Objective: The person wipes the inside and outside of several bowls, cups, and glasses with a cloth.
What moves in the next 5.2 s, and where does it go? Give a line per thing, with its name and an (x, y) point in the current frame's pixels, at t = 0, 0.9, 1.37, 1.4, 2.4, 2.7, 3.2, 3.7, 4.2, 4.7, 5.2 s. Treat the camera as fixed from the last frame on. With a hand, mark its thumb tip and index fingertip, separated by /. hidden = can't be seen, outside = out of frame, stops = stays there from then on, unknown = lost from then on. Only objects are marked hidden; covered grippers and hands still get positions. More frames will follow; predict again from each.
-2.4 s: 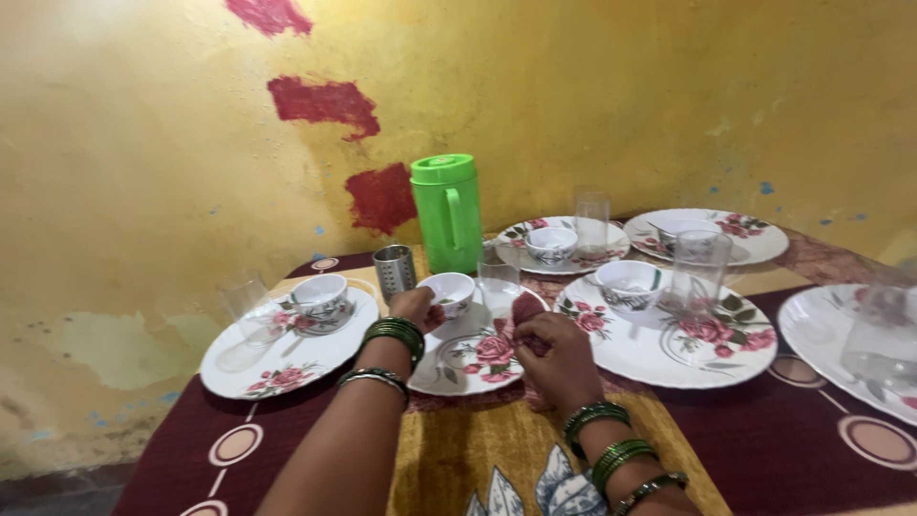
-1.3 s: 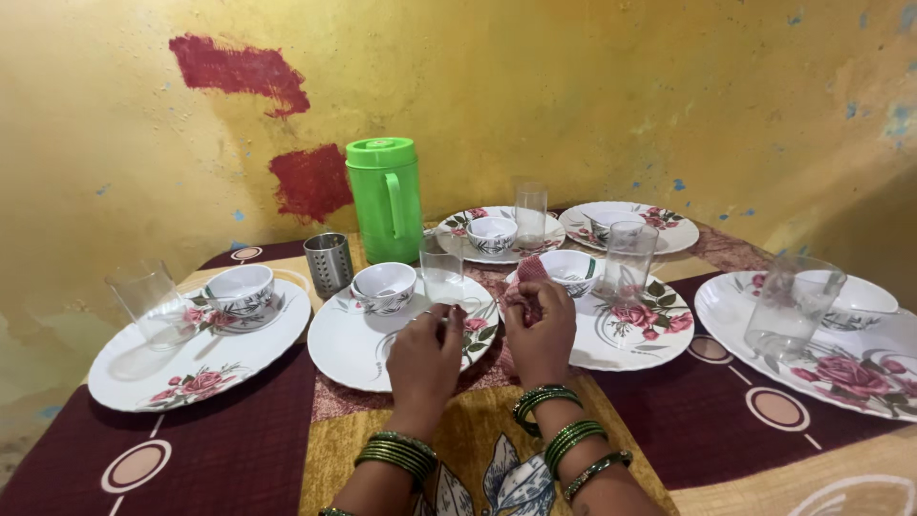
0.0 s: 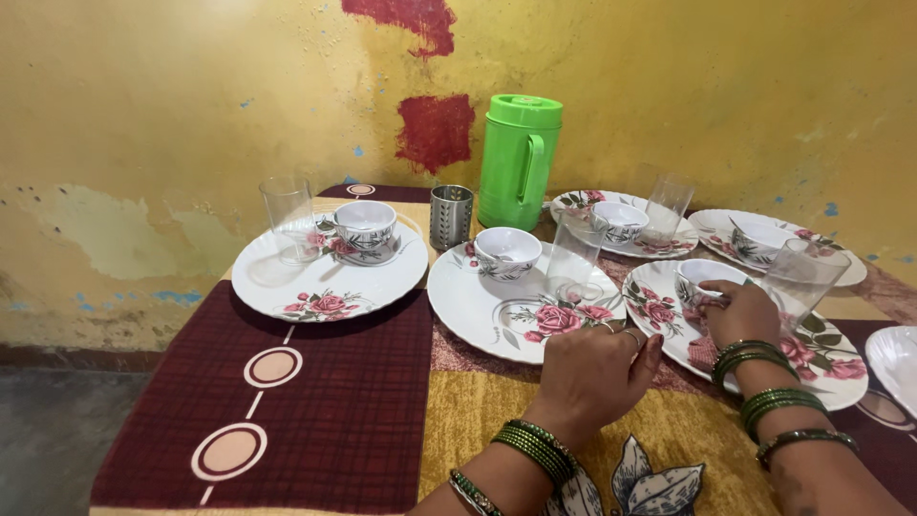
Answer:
white leaf-patterned bowl with green sticker: (706, 288) (632, 334) (619, 314) (613, 310) (583, 294) (599, 299) (621, 319) (610, 313) (636, 308) (618, 304) (604, 305)
red checked cloth: (704, 351) (679, 460) (670, 417) (679, 407) (835, 451) (717, 335) (637, 268) (637, 315) (659, 286) (647, 271) (628, 267)
left hand: (661, 342)/(626, 372) (612, 305)/(593, 302) (597, 298)/(578, 291) (589, 296)/(572, 289) (562, 298)/(563, 283) (581, 309)/(573, 282) (601, 333)/(600, 288) (604, 324)/(609, 284) (644, 325)/(624, 282) (615, 351)/(624, 311) (601, 346)/(608, 314)
right hand: (706, 310)/(702, 288) (656, 390)/(631, 335) (667, 364)/(657, 350) (681, 362)/(673, 349) (804, 439)/(787, 382) (736, 323)/(738, 301) (645, 271)/(620, 261) (627, 270)/(604, 255) (672, 264)/(643, 255) (653, 284)/(632, 270) (631, 297)/(620, 277)

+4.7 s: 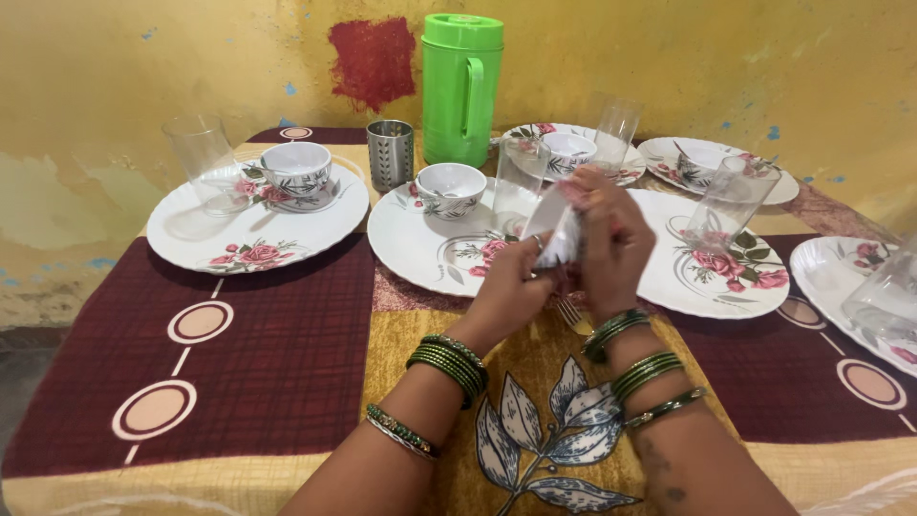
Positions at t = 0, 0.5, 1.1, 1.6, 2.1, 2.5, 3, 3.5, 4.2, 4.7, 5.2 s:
white leaf-patterned bowl with green sticker: (555, 229) (541, 231) (552, 230) (544, 244) (553, 242) (570, 246) (558, 252) (568, 244) (574, 253) (558, 275) (549, 220)
red checked cloth: (580, 191) (562, 189) (578, 195) (554, 205) (571, 209) (583, 243) (573, 216) (601, 272) (599, 247) (592, 236) (595, 226)
left hand: (555, 279)/(564, 238) (541, 275)/(548, 243) (544, 274)/(554, 219) (545, 272)/(546, 235) (560, 281)/(561, 219) (572, 296)/(580, 218) (568, 291)/(574, 230) (572, 298)/(562, 221) (584, 307)/(566, 266) (573, 312)/(562, 273) (563, 247)/(553, 230)
right hand: (586, 204)/(566, 191) (565, 220)/(555, 201) (576, 210)/(563, 189) (557, 221)/(538, 202) (587, 207)/(567, 188) (594, 200)/(571, 189) (575, 213)/(555, 198) (611, 201)/(585, 193) (598, 204)/(583, 201) (582, 234)/(567, 230) (611, 201)/(589, 188)

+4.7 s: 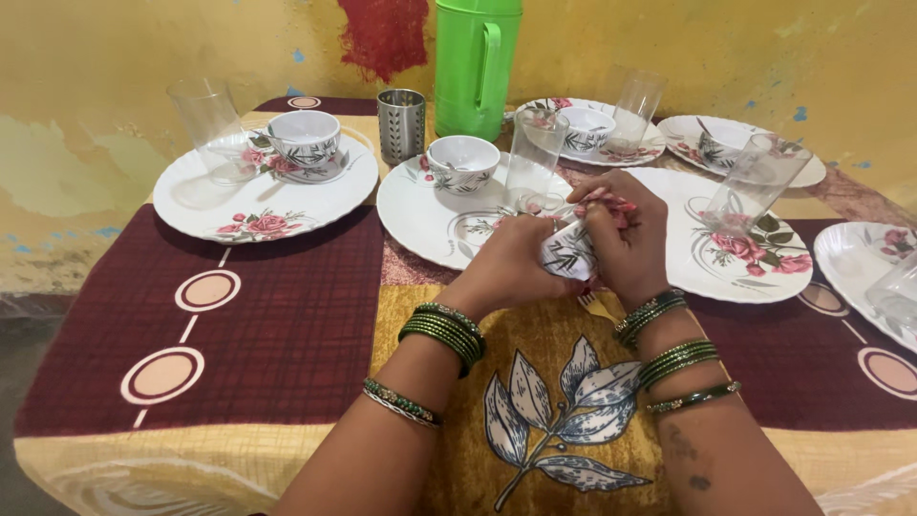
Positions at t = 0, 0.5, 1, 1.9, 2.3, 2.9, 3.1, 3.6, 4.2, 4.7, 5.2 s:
white leaf-patterned bowl with green sticker: (570, 249) (563, 192) (505, 174) (513, 176) (517, 176) (531, 168) (547, 183) (568, 189) (595, 197) (604, 201) (519, 157)
red checked cloth: (608, 209) (611, 199) (545, 190) (560, 203) (563, 194) (577, 147) (581, 151) (546, 159) (633, 132) (597, 156) (566, 169)
left hand: (585, 287)/(575, 247) (577, 219)/(567, 202) (517, 170)/(523, 154) (520, 175)/(522, 166) (529, 179)/(526, 172) (536, 190)/(525, 160) (565, 225)/(567, 179) (548, 245)/(556, 204) (573, 258)/(596, 195) (579, 260)/(594, 206) (499, 178)/(481, 152)
right hand: (598, 207)/(581, 203) (630, 173)/(607, 159) (569, 210)/(555, 172) (578, 215)/(559, 191) (577, 209)/(562, 183) (575, 186)/(573, 163) (586, 174)/(580, 153) (554, 195)/(546, 175) (650, 161)/(628, 152) (657, 150)/(611, 149) (528, 227)/(579, 138)

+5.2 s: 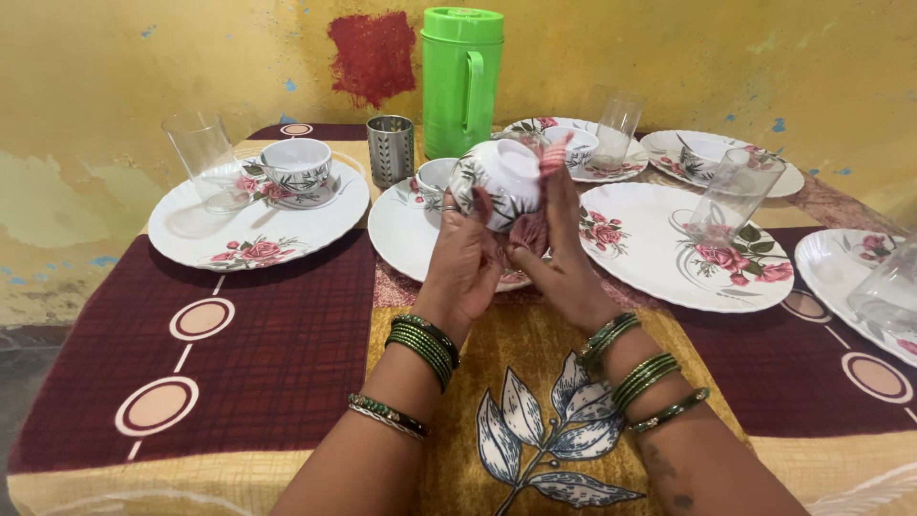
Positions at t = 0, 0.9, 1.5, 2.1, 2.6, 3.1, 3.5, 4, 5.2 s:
white leaf-patterned bowl with green sticker: (497, 183) (524, 209) (536, 221) (524, 203) (533, 230) (529, 225) (533, 225) (514, 201) (529, 202)
red checked cloth: (542, 193) (557, 158) (577, 260) (540, 272) (538, 233) (550, 264) (551, 250) (552, 228) (566, 245)
left hand: (479, 204)/(462, 179) (508, 233)/(501, 190) (478, 205)/(504, 201) (495, 194)/(514, 208) (499, 199)/(537, 228) (498, 194)/(525, 216) (509, 196)/(515, 205) (490, 190)/(479, 195) (531, 206)/(489, 192)
right hand: (509, 250)/(553, 163) (539, 215)/(549, 159) (587, 178)/(542, 182) (545, 241)/(522, 214) (526, 247)/(524, 226) (528, 257)/(520, 238) (546, 225)/(543, 217) (575, 205)/(552, 193) (567, 201)/(569, 195)

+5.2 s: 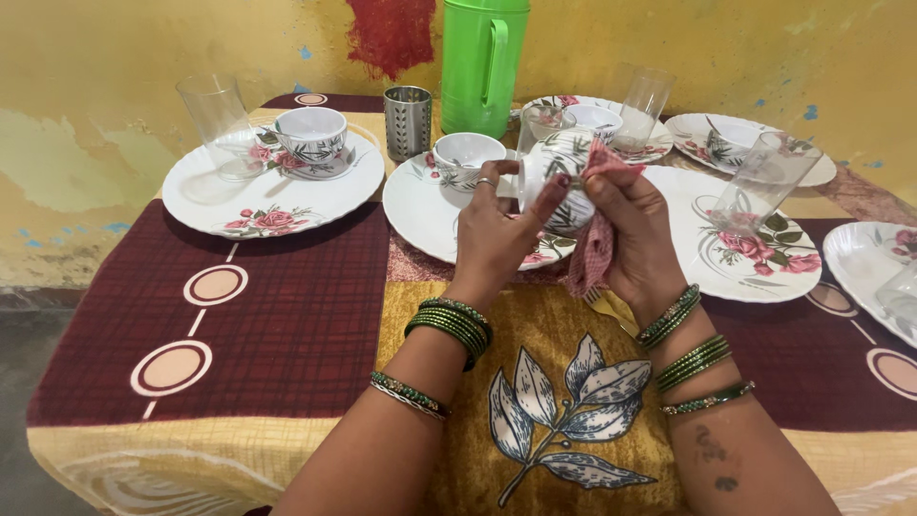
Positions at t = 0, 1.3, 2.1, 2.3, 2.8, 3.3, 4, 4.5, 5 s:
white leaf-patterned bowl with green sticker: (559, 182) (557, 187) (528, 185) (527, 190) (559, 217) (559, 218) (549, 209) (539, 198) (554, 207)
red checked cloth: (595, 229) (598, 226) (571, 225) (554, 236) (576, 212) (581, 269) (573, 263) (560, 205) (574, 219)
left hand: (562, 186)/(515, 171) (555, 186)/(516, 158) (520, 168)/(513, 175) (490, 164)/(518, 171) (530, 174)/(562, 207) (535, 177)/(562, 210) (523, 168)/(539, 187) (503, 164)/(531, 182) (517, 171)/(554, 189)
right hand: (599, 183)/(602, 176) (587, 187)/(589, 176) (565, 209)/(565, 193) (566, 236)/(549, 225) (566, 213)/(571, 205) (569, 216)/(568, 207) (558, 235)/(551, 228) (550, 237)/(547, 223) (555, 225)/(553, 195)

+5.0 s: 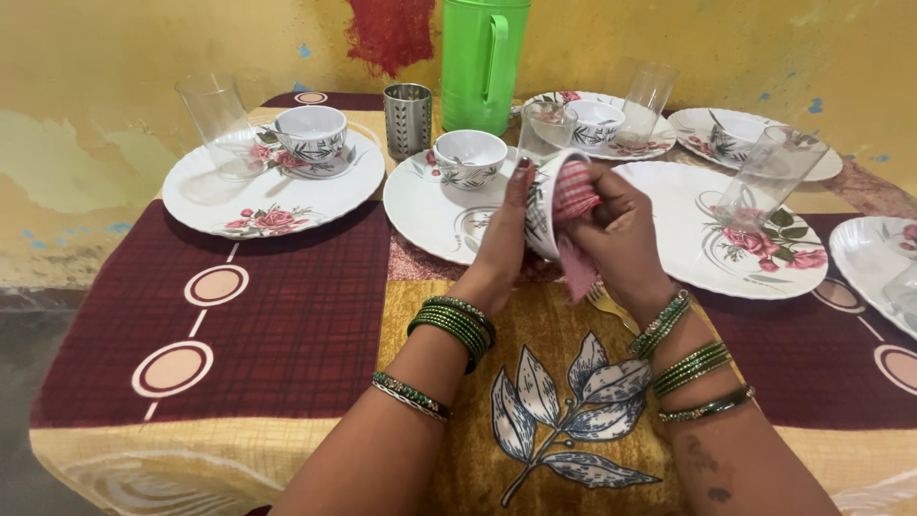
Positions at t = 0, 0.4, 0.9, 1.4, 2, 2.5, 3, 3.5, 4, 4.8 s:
white leaf-patterned bowl with green sticker: (556, 204) (542, 197) (530, 173) (528, 174) (564, 238) (548, 241) (554, 236) (562, 218) (567, 186) (561, 178)
red checked cloth: (576, 215) (571, 251) (584, 214) (588, 216) (594, 198) (567, 204) (576, 198) (596, 218) (601, 229) (644, 211)
left hand: (518, 167)/(556, 185) (500, 163)/(529, 175) (468, 161)/(533, 176) (463, 162)/(509, 169) (542, 180)/(569, 215) (533, 187)/(530, 233) (549, 193)/(531, 223) (526, 169)/(549, 194) (507, 160)/(511, 155) (561, 215)/(558, 191)
right hand: (557, 222)/(555, 191) (562, 228)/(555, 219) (585, 184)/(582, 168) (580, 187)/(577, 172) (589, 190)/(586, 171) (573, 196)/(565, 187) (593, 176)/(590, 181) (613, 166)/(591, 177) (597, 193)/(591, 184) (694, 173)/(691, 150)

